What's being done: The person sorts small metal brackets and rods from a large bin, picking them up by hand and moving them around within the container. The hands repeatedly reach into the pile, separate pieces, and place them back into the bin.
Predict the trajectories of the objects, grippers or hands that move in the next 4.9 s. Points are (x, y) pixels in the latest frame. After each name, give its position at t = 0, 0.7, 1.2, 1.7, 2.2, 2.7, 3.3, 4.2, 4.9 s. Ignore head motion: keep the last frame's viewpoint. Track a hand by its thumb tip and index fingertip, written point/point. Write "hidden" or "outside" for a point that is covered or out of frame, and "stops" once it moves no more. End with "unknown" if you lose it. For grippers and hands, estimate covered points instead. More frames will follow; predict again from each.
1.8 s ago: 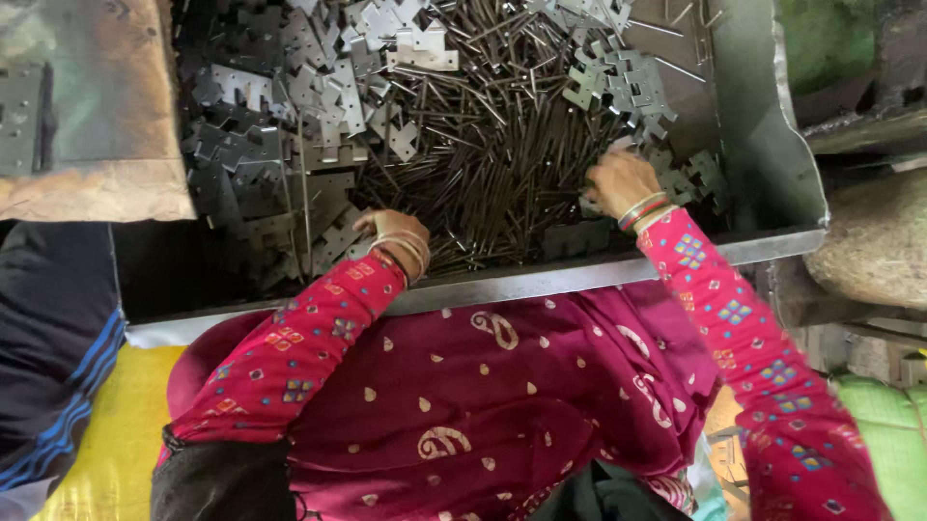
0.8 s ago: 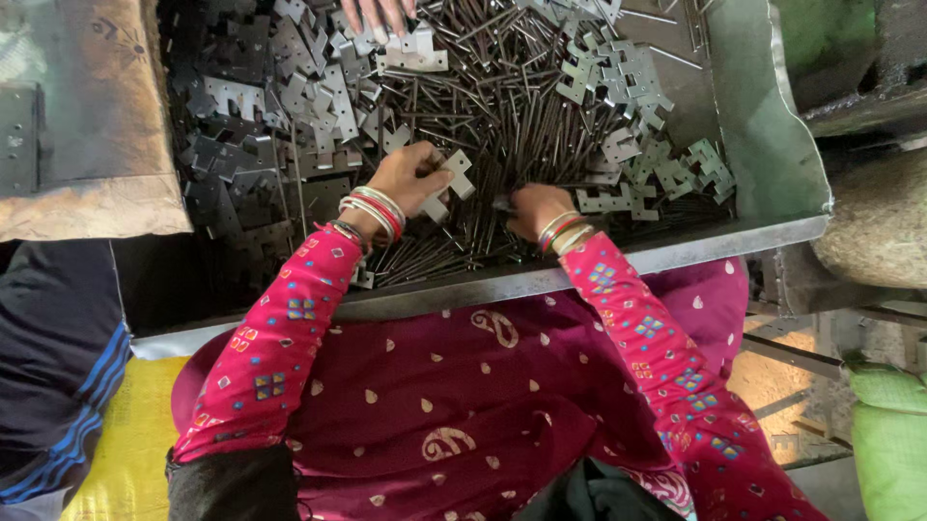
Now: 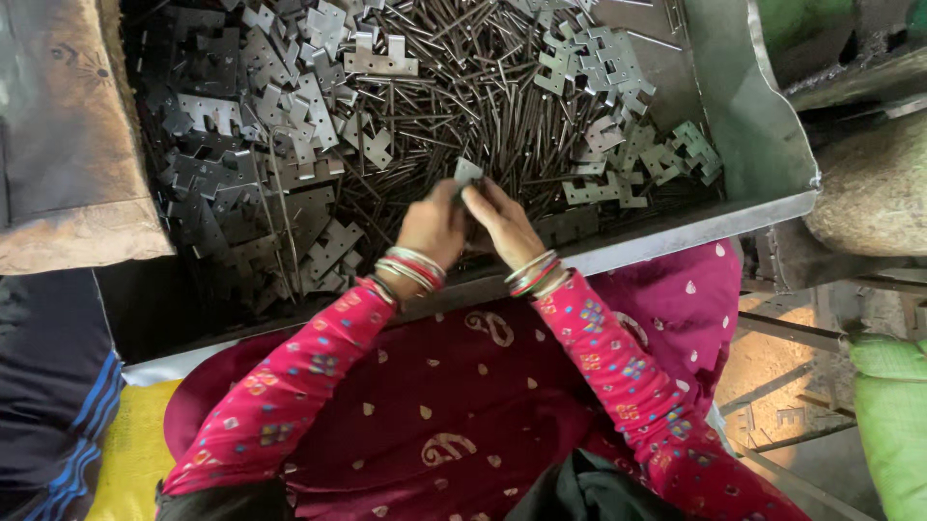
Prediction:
notched steel hinge leaf: (455, 200) (431, 139) outside (13, 148) (13, 148) (13, 148) (13, 148) hidden hidden
notched steel hinge leaf: (468, 185) (432, 136) outside outside outside outside outside hidden hidden
notched steel hinge leaf: hidden hidden hidden hidden hidden (417, 200) (399, 94) hidden hidden
notched steel hinge leaf: hidden hidden (541, 179) (560, 134) (488, 198) (445, 236) (560, 201) hidden hidden
left hand: (461, 204)/(458, 178) (411, 163)/(412, 130) outside (344, 178)/(337, 181) (332, 210)/(322, 209) (393, 183)/(390, 170) (412, 126)/(376, 77) outside (359, 229)/(352, 222)
right hand: (475, 198)/(475, 186) (542, 198)/(548, 183) (549, 184)/(551, 174) (585, 184)/(591, 157) (473, 213)/(468, 207) (457, 250)/(460, 234) (571, 151)/(556, 156) (587, 216)/(585, 193) (594, 214)/(593, 193)

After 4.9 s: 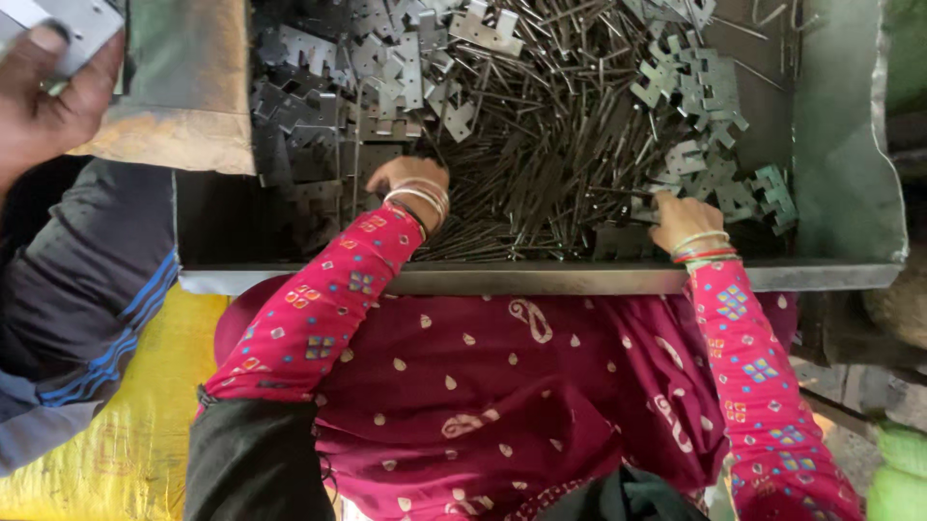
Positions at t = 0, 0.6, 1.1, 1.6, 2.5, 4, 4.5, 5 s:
notched steel hinge leaf: hidden hidden (466, 129) (480, 206) (513, 188) (121, 49) stops
notched steel hinge leaf: (649, 205) (650, 200) (660, 191) (746, 165) (639, 197) (96, 55) stops
notched steel hinge leaf: hidden hidden hidden hidden hidden hidden (635, 194) (686, 183)
left hand: (424, 196)/(417, 187) (451, 179)/(446, 175) (470, 157)/(467, 140) (473, 213)/(475, 189) (511, 181)/(503, 179) (376, 71)/(335, 70) (394, 121)/(389, 108) (448, 130)/(440, 116)
right hand: (658, 231)/(661, 209) (653, 223)/(650, 196) (680, 185)/(661, 190) (747, 171)/(744, 146) (629, 208)/(639, 194) (604, 232)/(613, 218) (665, 192)/(675, 184) (674, 178)/(662, 167)

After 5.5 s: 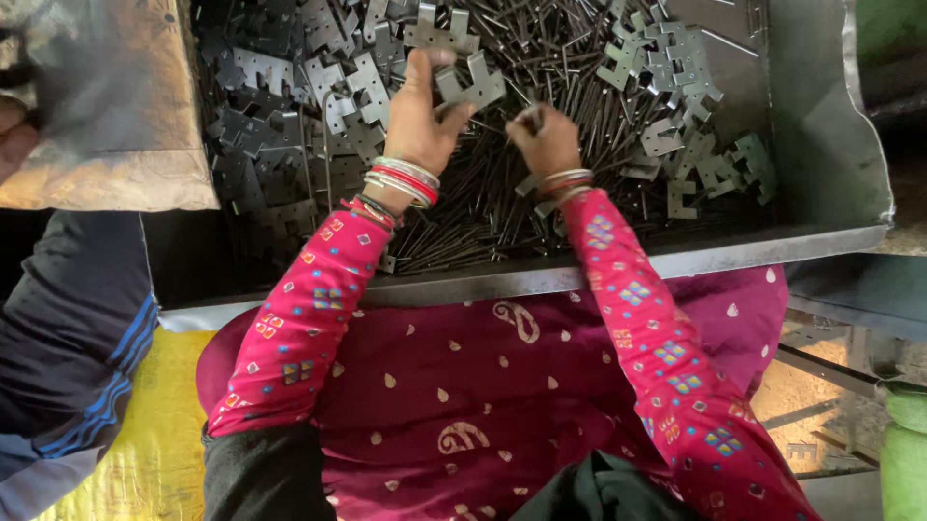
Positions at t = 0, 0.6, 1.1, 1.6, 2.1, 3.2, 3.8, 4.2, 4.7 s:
notched steel hinge leaf: (466, 84) (504, 155) (451, 98) outside (67, 91) (67, 91) (67, 91) hidden hidden
notched steel hinge leaf: (533, 122) (559, 166) (455, 95) outside (40, 102) (40, 102) (40, 102) hidden hidden
notched steel hinge leaf: (539, 194) (539, 191) (539, 189) (538, 188) (540, 173) (492, 137) (633, 161) (556, 201) (567, 167)
notched steel hinge leaf: hidden hidden hidden hidden (365, 82) (459, 151) (484, 155) (499, 157) (535, 159)
left hand: (467, 96)/(448, 65) (520, 175)/(504, 156) (431, 126)/(431, 79) (70, 83)/(39, 73) (400, 117)/(401, 113) (410, 68)/(429, 52) (459, 191)/(455, 182) (494, 152)/(478, 146) (540, 189)/(526, 158)
right hand: (510, 129)/(521, 127) (555, 152)/(532, 157) (543, 203)/(554, 169) (535, 193)/(548, 181) (575, 171)/(563, 168) (505, 139)/(501, 129) (630, 131)/(614, 138) (537, 222)/(539, 215) (562, 162)/(542, 157)

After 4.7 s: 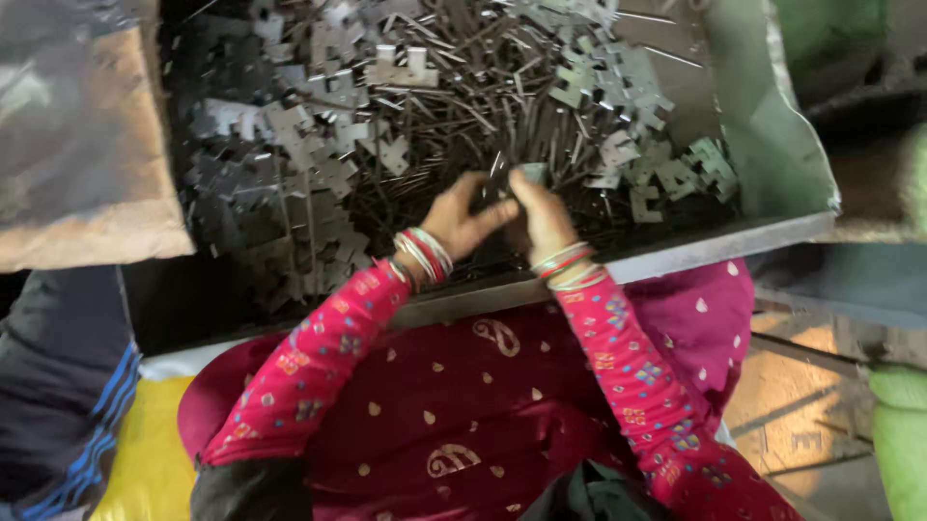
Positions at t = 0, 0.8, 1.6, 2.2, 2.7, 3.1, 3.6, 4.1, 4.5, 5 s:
notched steel hinge leaf: (527, 185) (309, 58) (10, 158) (10, 158) (10, 158) (10, 158) hidden hidden hidden hidden
notched steel hinge leaf: (495, 181) (306, 61) (33, 146) (33, 146) (33, 146) (33, 146) hidden hidden hidden hidden
notched steel hinge leaf: hidden hidden (360, 130) (361, 140) (447, 167) (430, 155) (420, 139) (425, 135) (434, 146) (419, 129)
notched steel hinge leaf: hidden hidden hidden hidden (627, 180) (479, 219) (481, 211) (470, 211) (573, 177) (418, 123)
notched steel hinge leaf: hidden hidden (507, 184) (519, 189) (527, 191) stops
left hand: (503, 208)/(487, 180) (277, 135)/(279, 91) (355, 154)/(359, 159) (373, 164)/(352, 134) (431, 133)/(441, 149) (415, 159)/(419, 138) (404, 141)/(404, 129) (410, 141)/(413, 125) (424, 145)/(422, 134) (399, 161)/(395, 138)
right hand: (521, 181)/(503, 178) (596, 191)/(595, 169) (544, 178)/(557, 172) (560, 184)/(558, 174) (643, 164)/(614, 148) (492, 217)/(482, 206) (493, 217)/(485, 206) (468, 231)/(470, 218) (556, 166)/(547, 157) (493, 199)/(502, 174)

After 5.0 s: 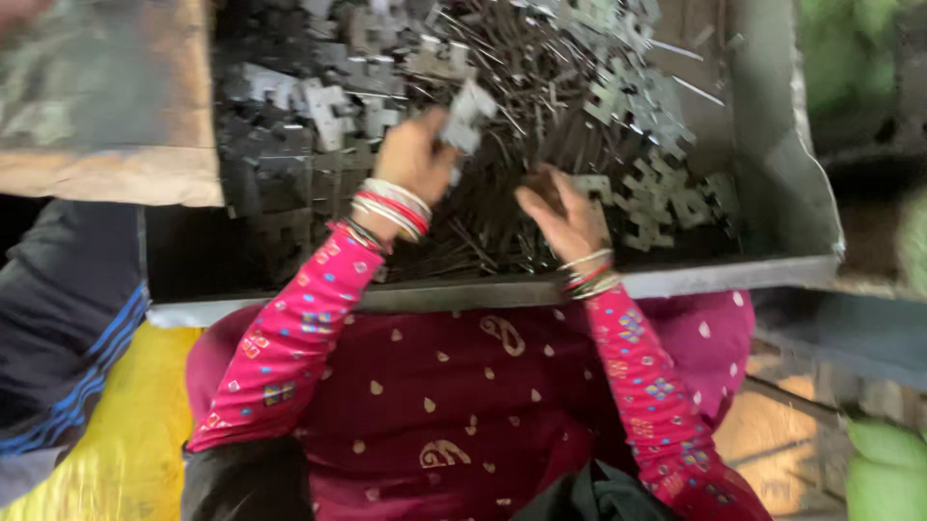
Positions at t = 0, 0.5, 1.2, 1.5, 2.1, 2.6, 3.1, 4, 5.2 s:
notched steel hinge leaf: (463, 123) (134, 41) (100, 78) (100, 78) (100, 78) hidden hidden hidden hidden
notched steel hinge leaf: (469, 116) (120, 42) (74, 94) (74, 94) (74, 94) (74, 94) hidden hidden hidden
notched steel hinge leaf: (591, 188) (577, 196) (688, 208) (548, 200) (479, 209) (524, 196) hidden hidden outside
notched steel hinge leaf: hidden hidden (354, 118) (351, 114) (431, 150) (511, 195) hidden hidden (20, 90)
notched steel hinge leaf: hidden hidden (599, 232) (599, 232) (599, 232) (599, 232) (601, 234) (672, 194) (508, 210)
left hand: (446, 149)/(446, 126) (96, 65)/(65, 39) (377, 152)/(373, 149) (374, 149)/(373, 153) (425, 120)/(423, 121) (518, 209)/(501, 190) (106, 45)/(101, 49) (390, 202)/(390, 198) (494, 210)/(472, 180)
right hand: (529, 201)/(539, 179) (570, 212)/(576, 198) (751, 183)/(701, 175) (538, 196)/(525, 201) (476, 226)/(480, 209) (538, 180)/(500, 188) (596, 225)/(609, 214) (681, 212)/(689, 190) (519, 185)/(490, 196)

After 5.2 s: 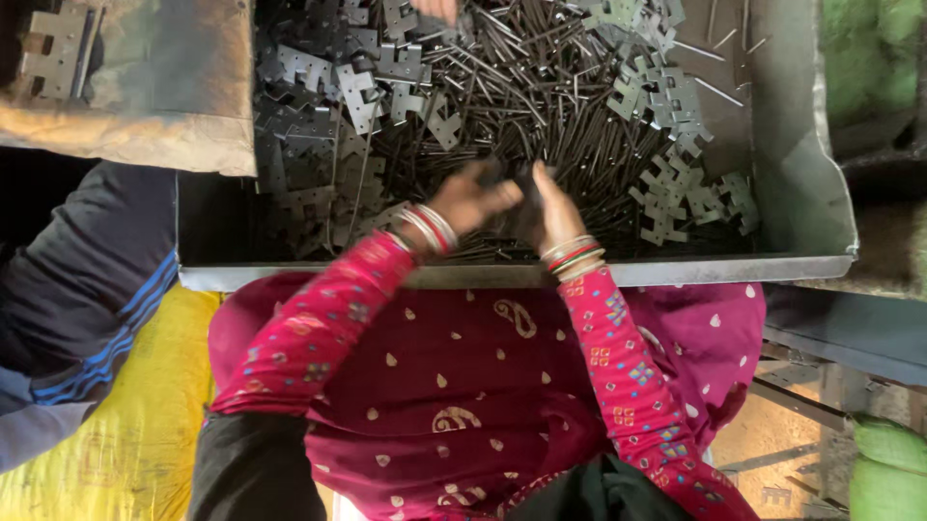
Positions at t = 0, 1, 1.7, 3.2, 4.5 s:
notched steel hinge leaf: (527, 195) (146, 53) hidden hidden hidden
notched steel hinge leaf: (494, 177) (171, 46) hidden hidden hidden
bunch of steel hinge leaves: (669, 195) (669, 195) (669, 195) (642, 186) (569, 234)
left hand: (514, 193)/(493, 164) (384, 137)/(359, 126) (337, 123)/(301, 128) (673, 218)/(679, 190) (637, 138)/(672, 101)
right hand: (539, 170)/(510, 181) (500, 235)/(511, 223) (501, 233)/(515, 223) (791, 221)/(810, 231) (780, 240)/(811, 246)

